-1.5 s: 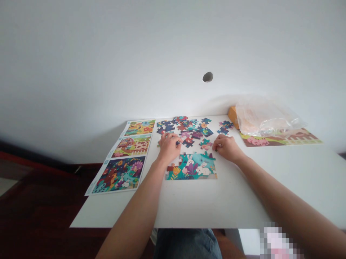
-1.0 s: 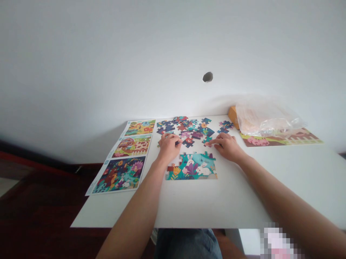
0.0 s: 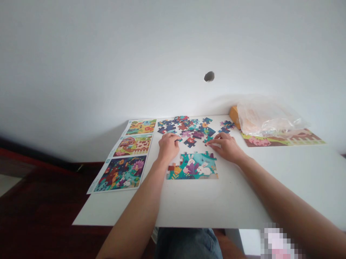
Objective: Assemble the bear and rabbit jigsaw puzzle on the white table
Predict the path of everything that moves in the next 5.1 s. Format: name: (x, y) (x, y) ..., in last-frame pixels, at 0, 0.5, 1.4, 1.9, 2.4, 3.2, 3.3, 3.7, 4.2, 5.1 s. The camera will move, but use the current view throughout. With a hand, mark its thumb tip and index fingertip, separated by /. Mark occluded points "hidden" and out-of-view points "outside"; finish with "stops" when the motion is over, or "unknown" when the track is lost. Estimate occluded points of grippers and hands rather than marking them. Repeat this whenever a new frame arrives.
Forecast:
teal puzzle piece with yellow leaves: hidden hidden hidden hidden (169, 144) (171, 147) (171, 147) (175, 146) (183, 142) (207, 153)
left hand: (175, 142)/(181, 140) (172, 141)/(174, 138) (174, 141)/(172, 141) (173, 141)/(170, 140) (165, 138)/(164, 137) (169, 140)/(165, 145) (169, 140)/(165, 144) (176, 146)/(172, 141) (182, 138)/(179, 137) (197, 152)/(201, 150)
right hand: (213, 145)/(208, 143) (220, 143)/(213, 139) (221, 144)/(211, 141) (218, 143)/(211, 142) (217, 143)/(211, 143) (217, 143)/(210, 143) (217, 143)/(210, 143) (216, 143)/(209, 144) (209, 144)/(208, 141) (213, 153)/(207, 151)

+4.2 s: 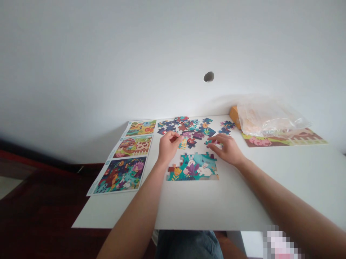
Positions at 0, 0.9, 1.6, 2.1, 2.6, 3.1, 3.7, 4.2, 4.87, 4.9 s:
assembled rabbit puzzle section: (194, 168) (194, 168) (183, 171) (185, 172) (185, 172) (186, 172) (186, 172) (190, 172) (193, 171) (193, 171)
teal puzzle piece with yellow leaves: (183, 142) (207, 154) (209, 165) (211, 172) (211, 172) (211, 171) (211, 171) (216, 172) (221, 172) (221, 172)
left hand: (183, 138)/(179, 138) (198, 153)/(201, 151) (199, 162)/(202, 157) (199, 161)/(200, 156) (200, 162)/(201, 157) (199, 160)/(201, 154) (197, 157)/(198, 159) (197, 157)/(198, 158) (197, 155)/(202, 156) (197, 155)/(202, 156)
right hand: (210, 145)/(208, 141) (214, 153)/(208, 151) (211, 160)/(207, 161) (208, 164)/(206, 164) (207, 164)/(205, 162) (207, 163)/(203, 157) (212, 165)/(208, 165) (217, 163)/(216, 164) (222, 162)/(208, 159) (221, 162)/(208, 158)

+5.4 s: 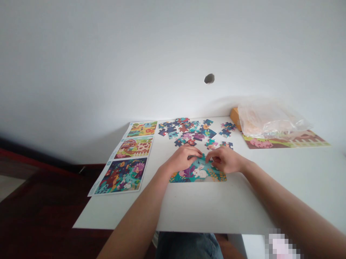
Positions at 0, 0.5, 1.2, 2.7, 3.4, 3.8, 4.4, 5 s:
left hand: (198, 157)/(204, 159) (198, 157)/(204, 160) (194, 151)/(198, 153) (199, 158)/(204, 158) (192, 152)/(196, 149) (186, 147)/(187, 140) (175, 145)/(180, 138) (186, 147)/(180, 141)
right hand: (218, 164)/(208, 164) (218, 164)/(208, 165) (213, 158)/(207, 156) (210, 148)/(219, 149) (216, 144)/(220, 144) (214, 144)/(217, 141) (214, 144)/(217, 143) (218, 142)/(218, 139)

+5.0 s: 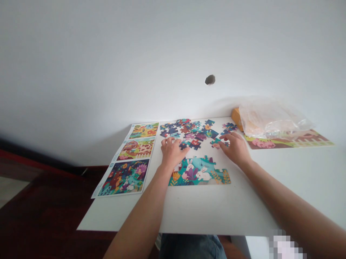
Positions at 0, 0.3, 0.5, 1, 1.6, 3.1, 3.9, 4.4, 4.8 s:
teal and pink puzzle piece: (216, 143) (215, 143) (215, 143) (215, 143) (214, 143) (205, 147) stops
navy puzzle piece with orange flower: (226, 144) (226, 144) (226, 144) (226, 144) hidden hidden (220, 150) (219, 153) (219, 154)
dark blue patterned puzzle piece: (226, 133) (226, 133) (226, 133) (226, 133) (226, 133) (225, 133) (219, 136) stops
navy and teal puzzle piece: (184, 145) (184, 145) (184, 146) hidden hidden hidden hidden (174, 148) (174, 148)
left hand: (187, 148)/(181, 142) (187, 148)/(182, 143) (187, 148)/(183, 143) (192, 152)/(194, 147) (193, 152)/(195, 147) (193, 150)/(196, 147) (196, 155)/(200, 150) (198, 161)/(202, 157) (198, 162)/(202, 159)
right hand: (219, 142)/(219, 139) (216, 145)/(218, 143) (216, 145)/(217, 141) (216, 145)/(217, 141) (215, 145)/(216, 142) (227, 144)/(221, 138) (223, 141)/(219, 135) (221, 150)/(217, 147) (217, 147)/(219, 145)

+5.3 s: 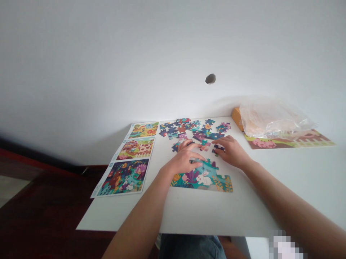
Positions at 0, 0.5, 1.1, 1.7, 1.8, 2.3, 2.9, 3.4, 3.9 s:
teal puzzle piece with yellow leaves: (227, 185) (227, 184) (227, 184) (227, 184) (227, 184) (227, 184) (227, 184) (229, 186) (234, 185)
teal and pink puzzle piece: (205, 145) (204, 145) (200, 146) (198, 141) stops
navy puzzle piece with orange flower: (217, 150) (217, 148) (213, 147) (215, 146) (216, 146) (217, 147) (202, 151) (195, 147) (197, 153)
left hand: (201, 164)/(204, 161) (200, 165)/(202, 161) (200, 170)/(202, 160) (203, 166)/(203, 146) (203, 167)/(202, 148) (202, 170)/(203, 154) (201, 155)/(204, 144) (192, 146)/(195, 144) (197, 154)/(198, 153)
right hand: (215, 149)/(213, 143) (218, 150)/(212, 144) (222, 150)/(212, 142) (215, 150)/(213, 143) (216, 149)/(213, 143) (216, 149)/(213, 141) (208, 151)/(205, 151) (208, 162)/(203, 147) (213, 162)/(203, 161)

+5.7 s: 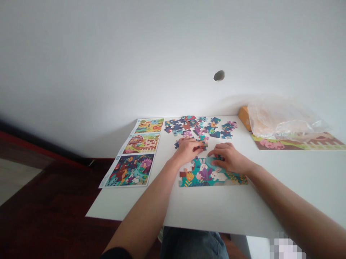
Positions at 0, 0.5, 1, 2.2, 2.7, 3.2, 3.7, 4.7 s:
teal puzzle piece with yellow leaves: (241, 178) (238, 178) (238, 180) (233, 179) stops
navy and teal puzzle piece: (178, 145) (178, 145) (178, 145) (178, 145) (177, 145) (175, 145) (171, 146) (172, 146)
left hand: (202, 150)/(204, 147) (212, 168)/(213, 157) (210, 173)/(215, 161) (206, 161)/(208, 153) (201, 151)/(205, 143) (201, 150)/(205, 147) (197, 145)/(199, 145) (204, 161)/(204, 159)
right hand: (211, 162)/(208, 157) (225, 143)/(223, 137) (224, 145)/(222, 140) (217, 148)/(215, 139) (212, 149)/(210, 136) (211, 148)/(208, 138) (211, 148)/(208, 138) (218, 145)/(220, 145)

